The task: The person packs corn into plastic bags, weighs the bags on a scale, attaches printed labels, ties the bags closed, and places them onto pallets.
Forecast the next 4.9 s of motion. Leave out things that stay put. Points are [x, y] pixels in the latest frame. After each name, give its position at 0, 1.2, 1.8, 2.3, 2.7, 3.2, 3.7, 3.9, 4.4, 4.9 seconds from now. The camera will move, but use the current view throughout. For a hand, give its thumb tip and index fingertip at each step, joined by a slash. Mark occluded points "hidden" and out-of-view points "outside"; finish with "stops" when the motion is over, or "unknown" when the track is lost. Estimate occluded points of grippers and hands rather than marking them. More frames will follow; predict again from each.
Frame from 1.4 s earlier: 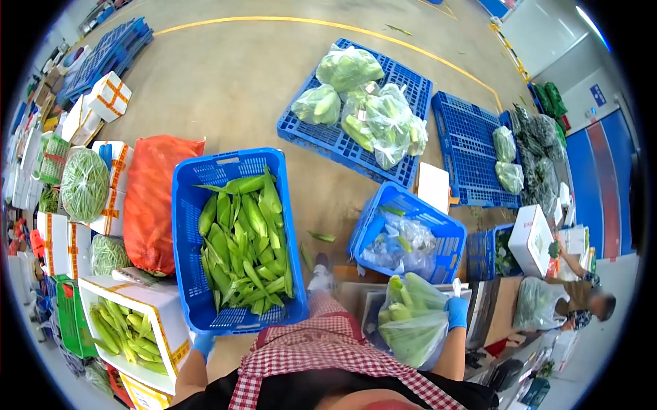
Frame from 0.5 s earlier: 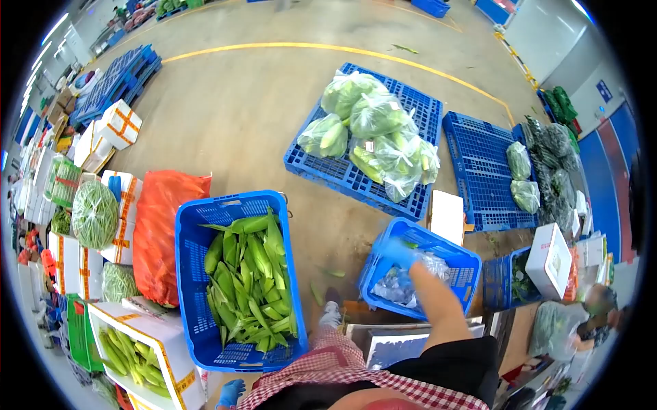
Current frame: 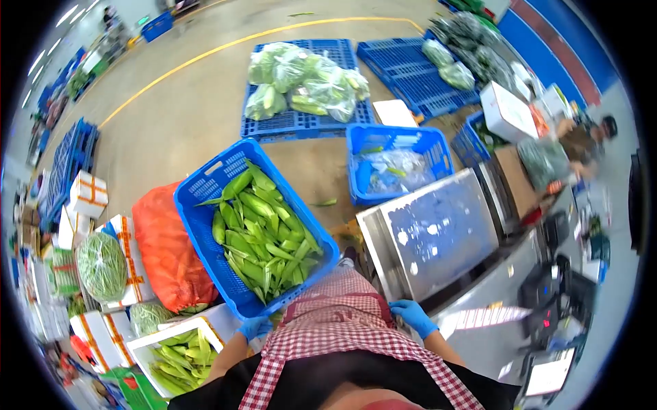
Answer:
translucent plastic bag: hidden hidden [410, 385] [403, 391] [340, 370] [345, 311] [422, 245] [435, 242] [401, 175] [316, 76]
left hand: [267, 316]/[268, 320] [367, 390]/[362, 387] [296, 372]/[293, 371] [345, 383]/[340, 373] [326, 379]/[329, 367] [344, 320]/[339, 319] [423, 256]/[421, 250] [434, 255]/[427, 254] [386, 156]/[383, 153] [307, 77]/[308, 76]
right hand: [392, 309]/[390, 304] [405, 399]/[403, 400] [431, 393]/[430, 391] [375, 388]/[372, 390] [336, 387]/[346, 384] [372, 317]/[380, 321] [450, 254]/[449, 245] [456, 254]/[455, 245] [417, 166]/[417, 165] [333, 65]/[333, 63]

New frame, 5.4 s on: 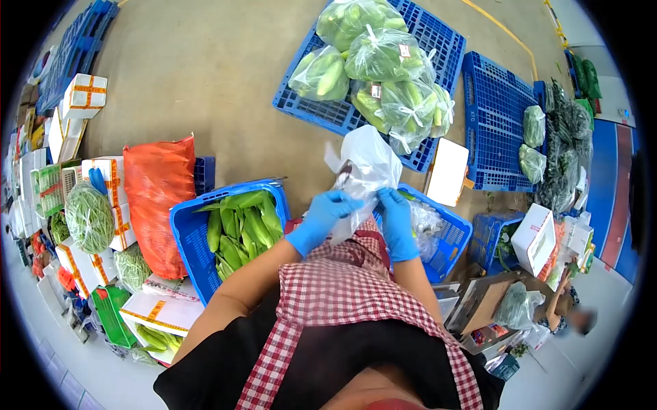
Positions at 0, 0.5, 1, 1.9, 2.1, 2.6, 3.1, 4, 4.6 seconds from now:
clear bag of corn with label: [385, 57] [385, 57] [385, 57] [375, 56] [373, 52] [364, 48] [325, 50] [326, 11] [341, 33]
translucent plastic bag: [364, 172] [333, 100] [317, 66] [258, 101] [256, 100] [245, 104] [265, 45] outside [325, 13]
left hand: [357, 204]/[355, 207] [249, 119]/[228, 112] [270, 90]/[274, 86] [264, 124]/[261, 127] [248, 122]/[242, 123] [230, 117]/[230, 121] [269, 36]/[265, 40] [282, 69]/[280, 64] [296, 95]/[297, 96]
right hand: [381, 192]/[374, 191] [402, 66]/[390, 67] [360, 75]/[358, 72] [380, 53]/[380, 49] [379, 50]/[378, 49] [393, 35]/[393, 31] [362, 33]/[360, 29] outside outside

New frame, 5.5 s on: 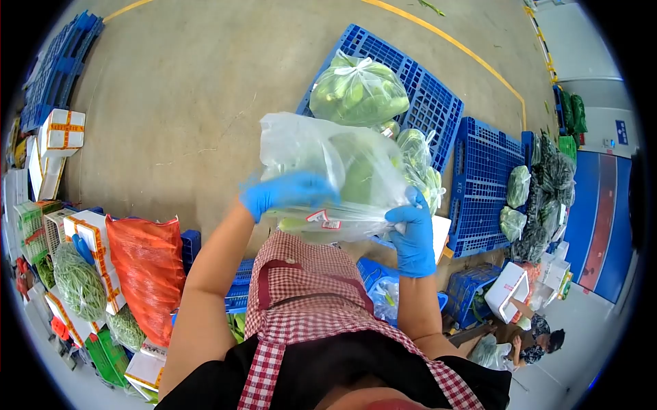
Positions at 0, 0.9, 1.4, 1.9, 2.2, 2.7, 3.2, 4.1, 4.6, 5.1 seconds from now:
clear bag of corn with label: [351, 188] [364, 183] [367, 192] [359, 186] [354, 187] [354, 207] [363, 187] [347, 163] [345, 161] [336, 161]
translucent plastic bag: [331, 172] [357, 168] [361, 184] [359, 180] [355, 183] [353, 203] [358, 187] [347, 156] [345, 156] [339, 158]
left hand: [326, 192]/[333, 193] [318, 244]/[319, 234] [321, 257]/[323, 265] [399, 237]/[401, 231] [415, 223]/[403, 242] [422, 248]/[411, 261] [420, 225]/[416, 234] [390, 158]/[394, 151] [397, 154]/[396, 149] [362, 158]/[363, 161]
right hand: [394, 212]/[404, 191] [427, 204]/[428, 186] [440, 193]/[436, 175] [387, 223]/[399, 209] [396, 205]/[397, 208] [381, 216]/[403, 214] [417, 197]/[432, 193] [410, 176]/[403, 161] [409, 152]/[409, 141] [409, 161]/[410, 164]

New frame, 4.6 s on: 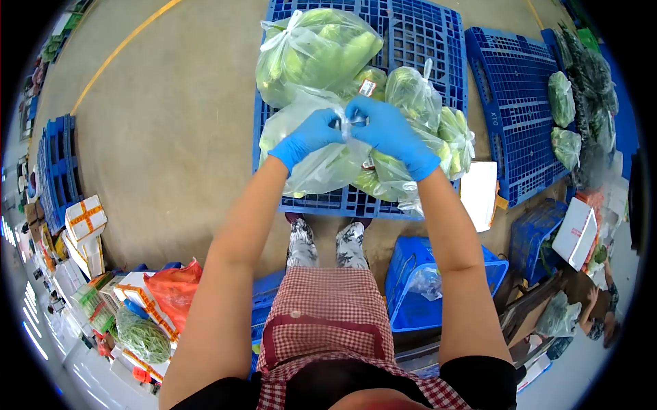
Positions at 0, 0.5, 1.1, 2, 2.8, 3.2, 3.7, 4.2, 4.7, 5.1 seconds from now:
clear bag of corn with label: [316, 150] [316, 148] [307, 145] [365, 110] [397, 100] stops
translucent plastic bag: [314, 143] [318, 144] [306, 140] [359, 107] [403, 99] stops
left hand: [345, 135]/[346, 125] [310, 154]/[314, 156] [332, 148]/[330, 128] [346, 56]/[354, 64] [253, 241]/[252, 245] [479, 285]/[475, 280] [440, 349]/[438, 346] [444, 357]/[442, 357] [399, 399]/[397, 399] outside
right hand: [355, 129]/[350, 108] [392, 123]/[395, 128] [329, 140]/[325, 136] [444, 50]/[446, 44] [319, 394]/[316, 395] [323, 400]/[320, 397] [285, 396]/[282, 394] [330, 408]/[329, 406] outside outside

